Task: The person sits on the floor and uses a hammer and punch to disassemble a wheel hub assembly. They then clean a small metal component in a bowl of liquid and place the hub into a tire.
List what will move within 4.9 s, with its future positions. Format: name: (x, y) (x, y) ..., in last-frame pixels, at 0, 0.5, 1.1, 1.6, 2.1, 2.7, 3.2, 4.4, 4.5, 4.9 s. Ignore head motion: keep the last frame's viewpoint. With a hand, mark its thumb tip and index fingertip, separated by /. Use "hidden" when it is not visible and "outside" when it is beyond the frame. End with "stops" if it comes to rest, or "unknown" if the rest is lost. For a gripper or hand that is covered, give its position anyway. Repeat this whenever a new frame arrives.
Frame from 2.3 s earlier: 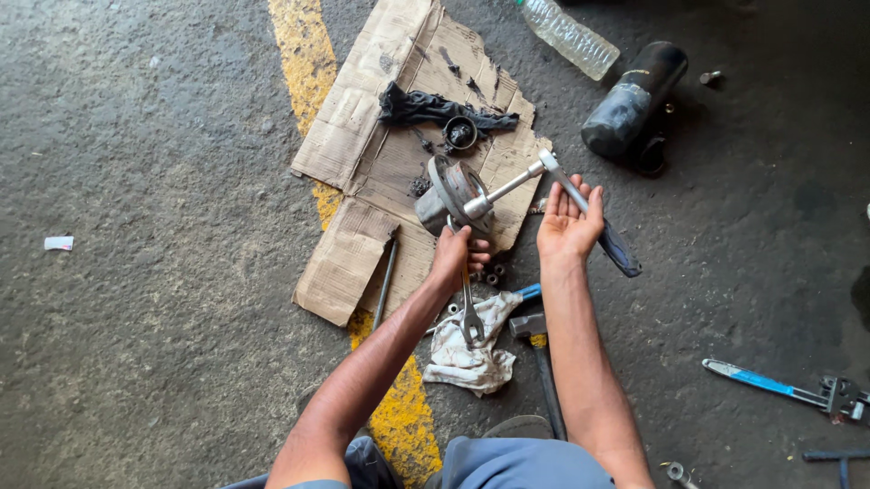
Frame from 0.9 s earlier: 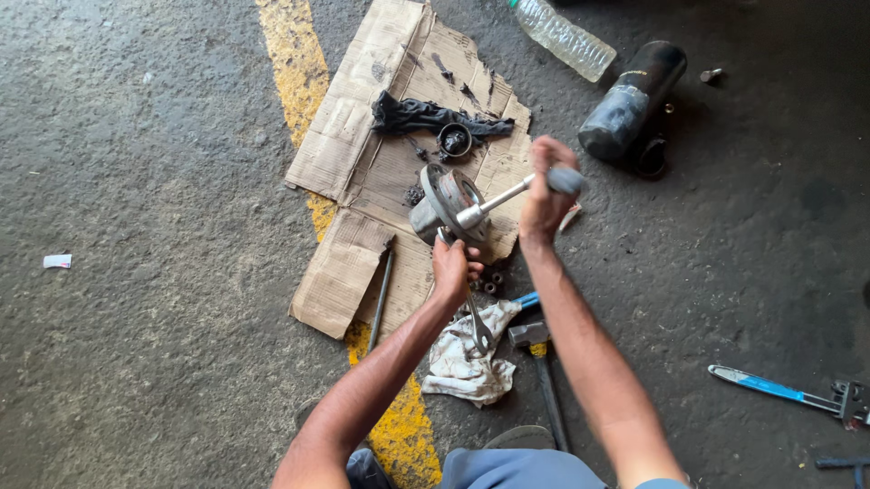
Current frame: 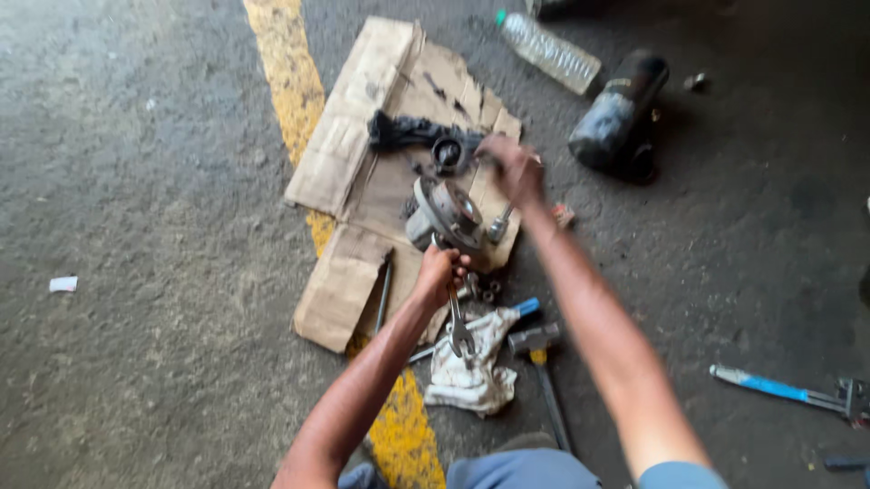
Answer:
ratchet wrench with socket extension: (523, 183) (559, 197) (584, 269) stops
double open-end spanner: (454, 306) (438, 308) (434, 324) stops
steel bolt: hidden hidden hidden (417, 259) (428, 259) (443, 226) (448, 250) (456, 275) (458, 276) (456, 267)
small steel nut: hidden (534, 112) (534, 112) (534, 112) (532, 123) (529, 136) (501, 229) (478, 284) stops
left hand: (455, 251)/(455, 245) (444, 251)/(447, 249) (443, 242)/(422, 221) (416, 262)/(411, 255) (426, 263)/(421, 257) (440, 234)/(436, 225) (443, 256)/(443, 247) (449, 281)/(440, 267) (451, 283)/(442, 265) (449, 273)/(442, 261)
right hand: (487, 153)/(483, 146) (547, 156)/(548, 152) (576, 221)/(590, 213) (529, 138)/(532, 121) (536, 125)/(537, 117) (527, 138)/(536, 128) (517, 228)/(507, 219) (503, 318)/(481, 292) (501, 316)/(479, 292) (498, 320)/(476, 305)

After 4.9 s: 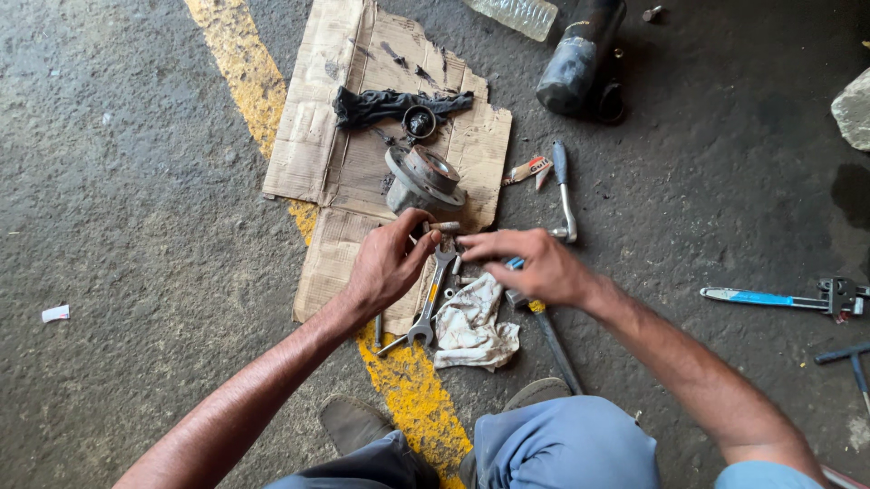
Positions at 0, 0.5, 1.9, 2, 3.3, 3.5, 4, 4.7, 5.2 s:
steel bolt: (442, 227) (434, 231) (383, 227) (381, 227) (389, 232) (388, 228) (386, 226) (412, 233) (423, 241)
left hand: (436, 233)/(428, 224) (427, 238)/(424, 227) (378, 228)/(375, 230) (376, 229)/(376, 232) (385, 232)/(383, 234) (384, 230)/(382, 232) (382, 228)/(378, 230) (406, 234)/(404, 243) (417, 245)/(408, 243)
right hand: (490, 271)/(466, 260) (485, 251)/(463, 219) (404, 299)/(402, 287) (412, 264)/(406, 253) (411, 263)/(406, 261) (412, 266)/(416, 263) (417, 276)/(414, 278) (433, 238)/(428, 228) (437, 229)/(436, 231)

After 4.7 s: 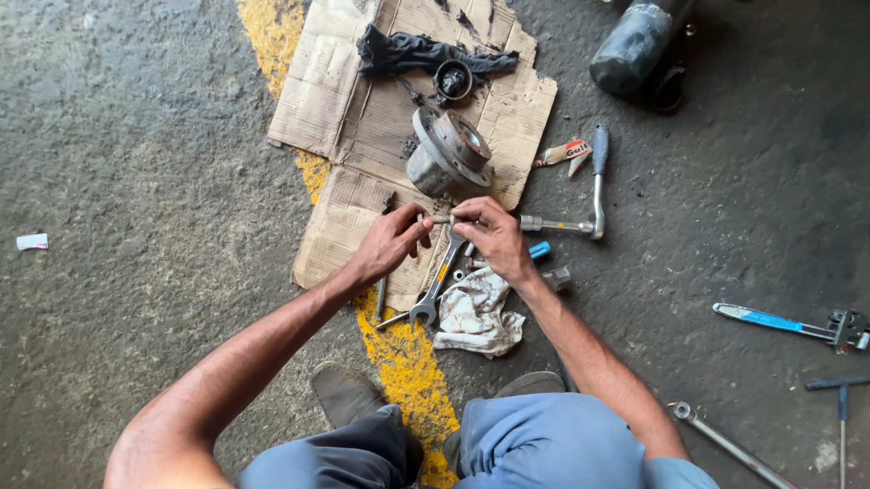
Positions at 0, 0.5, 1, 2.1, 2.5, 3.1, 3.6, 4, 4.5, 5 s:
stained white rag: (477, 315) (477, 315) (477, 315) (473, 207) (473, 181) (413, 252) (384, 286) (416, 289) (394, 291) (411, 271)
handful of bolts and nuts: hidden hidden hidden hidden hidden (443, 224) (436, 251) (466, 263) (427, 265) (445, 235)
left hand: (430, 220)/(425, 227) (441, 235)/(431, 230) (438, 236)/(429, 229) (470, 202)/(469, 190) (460, 188)/(461, 168) (398, 230)/(403, 219) (428, 255)/(423, 260) (455, 263)/(454, 269) (426, 267)/(418, 269) (446, 239)/(440, 235)
right hand: (460, 228)/(455, 216) (465, 219)/(462, 218) (464, 220)/(463, 254) (498, 228)/(481, 194) (498, 243)/(476, 188) (416, 246)/(433, 217) (450, 255)/(447, 250) (474, 275)/(477, 261) (505, 266)/(510, 251) (482, 257)/(488, 249)

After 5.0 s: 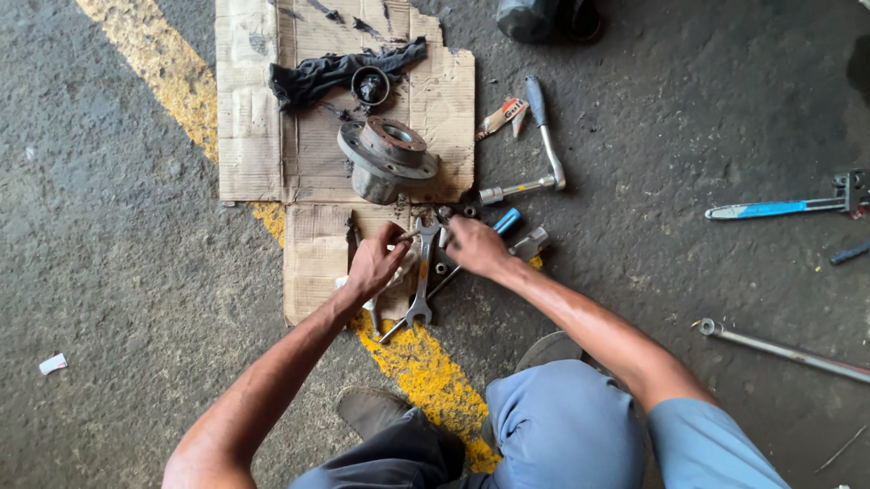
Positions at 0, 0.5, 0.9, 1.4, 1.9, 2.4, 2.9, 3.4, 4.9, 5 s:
handful of bolts and nuts: (405, 238) (403, 243) (409, 263) (402, 267) (419, 260) (441, 215) (484, 96) hidden hidden hidden
left hand: (406, 241)/(402, 239) (409, 235)/(408, 237) (415, 237)/(424, 250) (405, 240)/(412, 250) (434, 243)/(430, 251) (453, 192)/(464, 211) (506, 100)/(495, 99) outside outside outside
right hand: (455, 244)/(458, 235) (440, 215)/(441, 200) (432, 237)/(428, 228) (445, 240)/(447, 230) (434, 185)/(444, 141) (450, 227)/(459, 183) (596, 102)/(608, 86) outside outside outside

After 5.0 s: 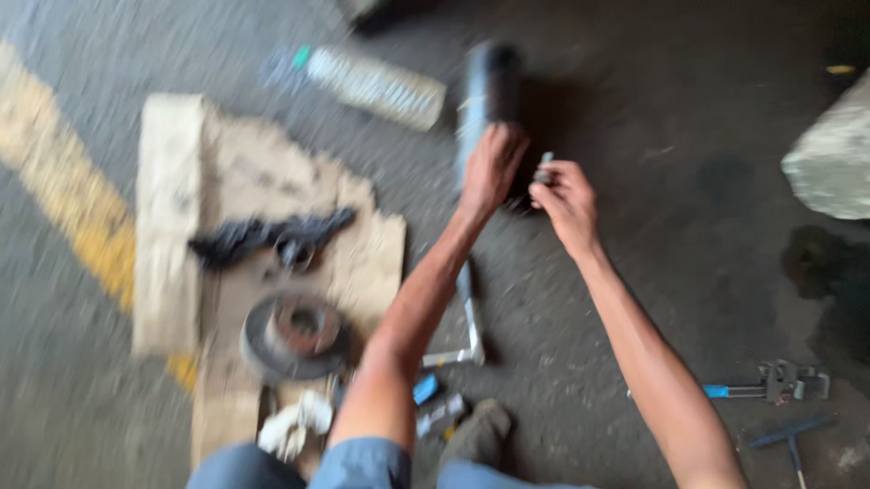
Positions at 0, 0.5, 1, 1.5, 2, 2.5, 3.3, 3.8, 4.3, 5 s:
handful of bolts and nuts: hidden (336, 377) outside hidden hidden hidden hidden hidden hidden hidden
short hex-head bolt: (544, 171) (360, 350) hidden hidden hidden hidden hidden hidden hidden hidden
left hand: (524, 145)/(519, 138) (337, 347)/(351, 355) outside unknown
right hand: (536, 187)/(543, 170) (363, 356)/(365, 344) outside unknown

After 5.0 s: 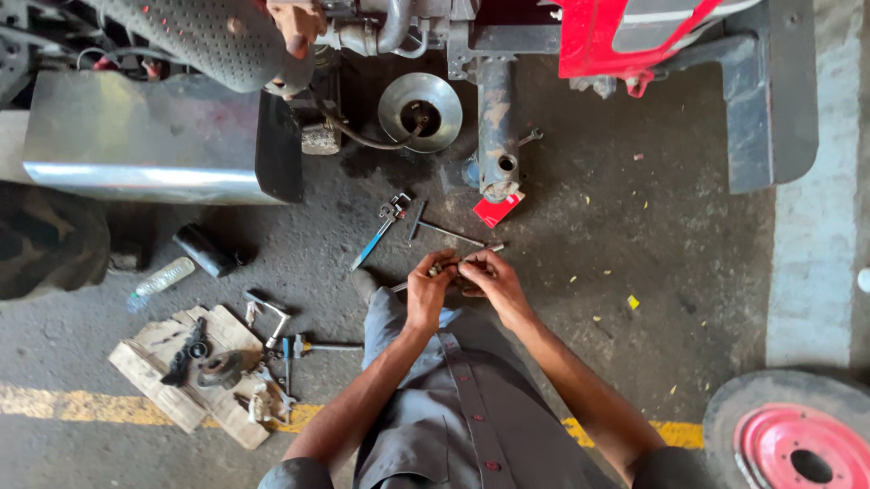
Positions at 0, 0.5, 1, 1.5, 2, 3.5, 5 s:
handful of bolts and nuts: (449, 272) (403, 244) (415, 234) (431, 202) (432, 182) (385, 177) (404, 177)
left hand: (454, 268)/(454, 253) (397, 239)/(402, 223) (411, 226)/(419, 214) (427, 193)/(427, 184) (411, 160)/(410, 164) (388, 173)/(389, 170) (401, 180)/(398, 177)
right hand: (469, 268)/(467, 264) (419, 248)/(418, 235) (427, 239)/(431, 227) (440, 205)/(440, 196) (435, 184)/(437, 177) (409, 177)/(405, 173) (411, 177)/(408, 171)

